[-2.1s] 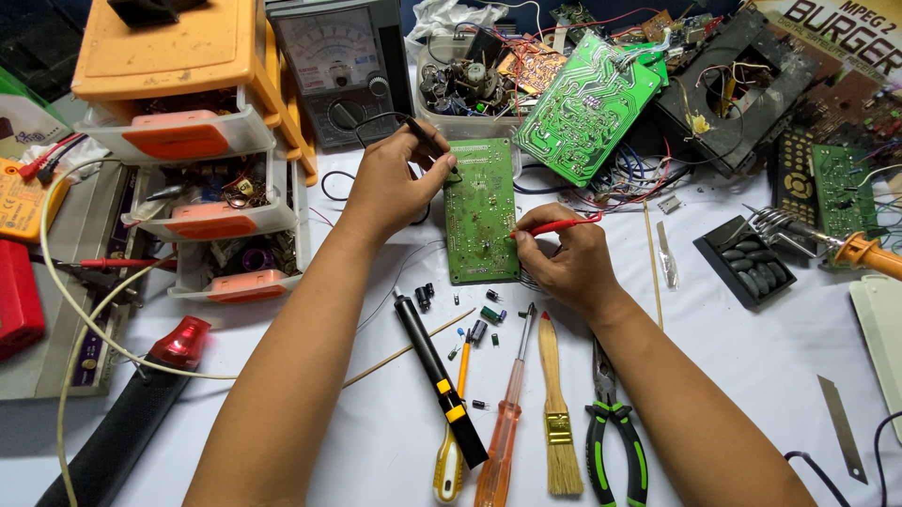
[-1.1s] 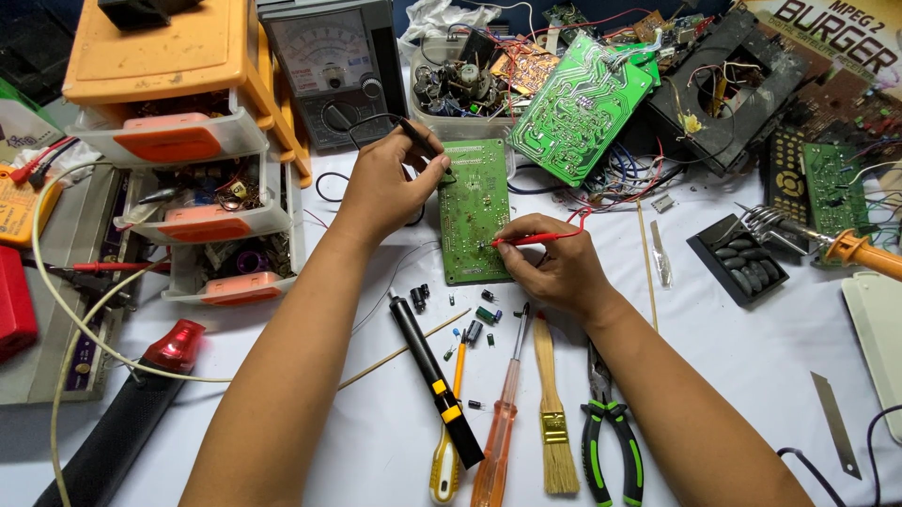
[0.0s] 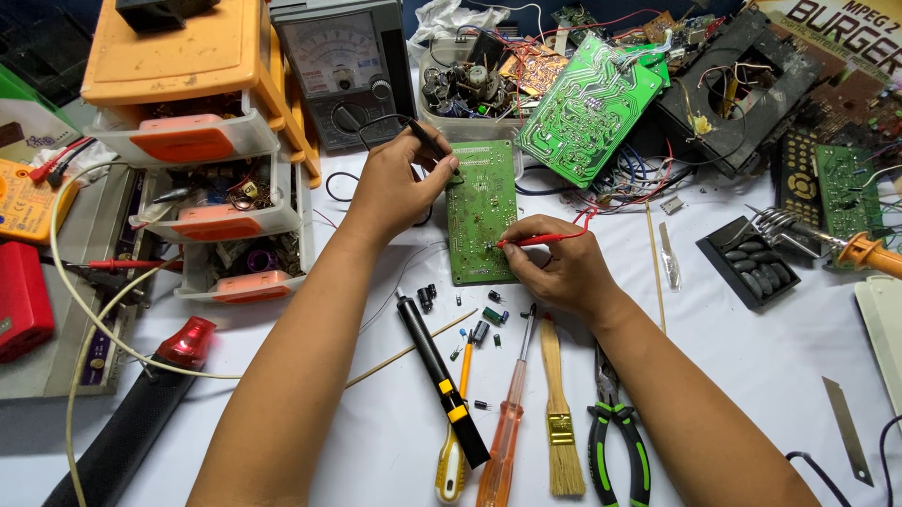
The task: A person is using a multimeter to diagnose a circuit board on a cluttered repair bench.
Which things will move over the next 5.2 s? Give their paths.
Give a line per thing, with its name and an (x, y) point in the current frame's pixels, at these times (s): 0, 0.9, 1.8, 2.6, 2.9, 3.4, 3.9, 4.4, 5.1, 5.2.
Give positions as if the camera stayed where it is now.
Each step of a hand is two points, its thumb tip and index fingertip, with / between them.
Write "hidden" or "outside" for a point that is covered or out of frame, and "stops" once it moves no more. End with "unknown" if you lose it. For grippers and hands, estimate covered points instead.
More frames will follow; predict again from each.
red multimeter probe: (536, 239) (542, 237) (539, 240) (548, 233) (548, 233) (547, 234) (546, 234) (545, 235) (554, 230) (554, 231)
right hand: (507, 250)/(503, 240) (513, 248)/(511, 237) (510, 249)/(506, 237) (520, 246)/(519, 234) (520, 246)/(519, 234) (519, 247)/(517, 234) (513, 247)/(512, 235) (512, 248)/(511, 235) (526, 241)/(526, 236) (526, 240)/(525, 235)

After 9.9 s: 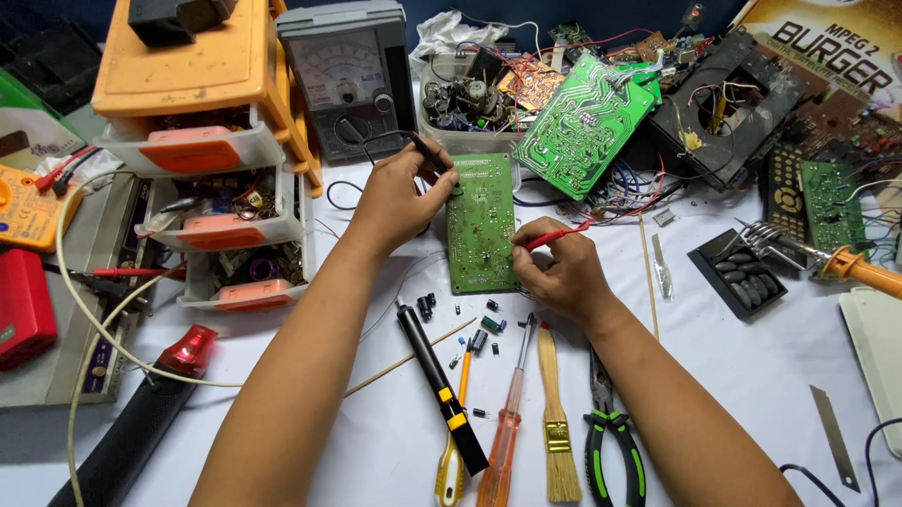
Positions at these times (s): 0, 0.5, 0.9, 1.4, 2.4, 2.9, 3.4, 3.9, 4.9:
red multimeter probe: (545, 238) (547, 236) (546, 235) (546, 238) (542, 233) (566, 224) stops
right hand: (515, 249)/(514, 243) (514, 251)/(514, 243) (515, 251)/(514, 241) (516, 248)/(515, 241) (512, 235)/(512, 228) (539, 224)/(543, 223) (534, 231)/(540, 227) stops

